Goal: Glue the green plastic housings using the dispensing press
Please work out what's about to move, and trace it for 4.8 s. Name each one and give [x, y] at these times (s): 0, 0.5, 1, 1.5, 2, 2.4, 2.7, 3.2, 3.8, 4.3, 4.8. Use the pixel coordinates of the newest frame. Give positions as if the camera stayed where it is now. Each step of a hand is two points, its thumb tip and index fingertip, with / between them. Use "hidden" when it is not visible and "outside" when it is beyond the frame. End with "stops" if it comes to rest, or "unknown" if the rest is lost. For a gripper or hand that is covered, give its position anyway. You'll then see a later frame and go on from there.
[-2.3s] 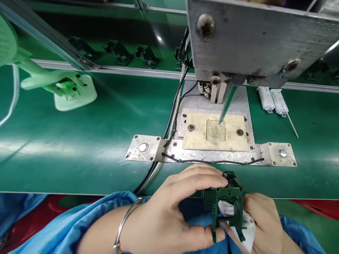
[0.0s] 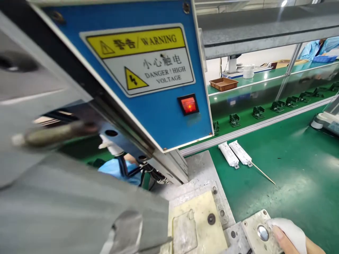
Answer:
green plastic housing: hidden hidden outside [185, 234] stops
white wiping cloth: hidden [295, 236] [296, 233] [299, 233] [298, 219] [289, 214] [290, 211] [294, 205] [293, 208] [294, 212] hidden

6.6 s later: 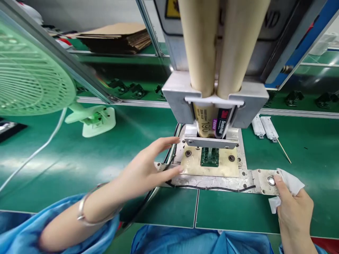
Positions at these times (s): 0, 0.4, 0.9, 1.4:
green plastic housing: [210, 157] [210, 153] [186, 220] outside
white wiping cloth: [288, 186] [288, 186] [270, 225] outside
left hand: [182, 167]/[178, 142] [213, 163]/[209, 155] [198, 186]/[205, 209] outside

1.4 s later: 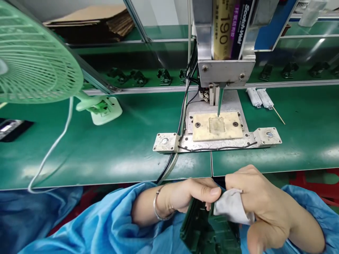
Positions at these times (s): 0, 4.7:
white wiping cloth: [231, 207] [275, 137]
left hand: [219, 196]/[207, 213] [167, 130]/[166, 127]
right hand: outside/[248, 220] [266, 131]/[267, 132]

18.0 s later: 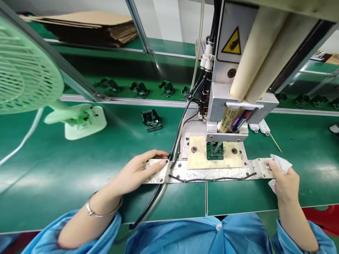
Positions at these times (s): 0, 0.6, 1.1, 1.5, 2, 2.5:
green plastic housing: [215, 150] [215, 150] [215, 150] [215, 150] [211, 160] [202, 232]
white wiping cloth: [281, 168] [280, 167] [280, 168] [279, 169] [279, 169] [246, 226]
left hand: [168, 161]/[168, 158] [167, 160]/[168, 158] [166, 160]/[166, 156] [203, 162]/[197, 134] [220, 153]/[219, 153] [228, 198]/[211, 223]
right hand: [268, 161]/[271, 160] [268, 162]/[271, 160] [267, 164]/[271, 161] [267, 164]/[272, 162] [266, 163]/[270, 161] outside/[248, 241]

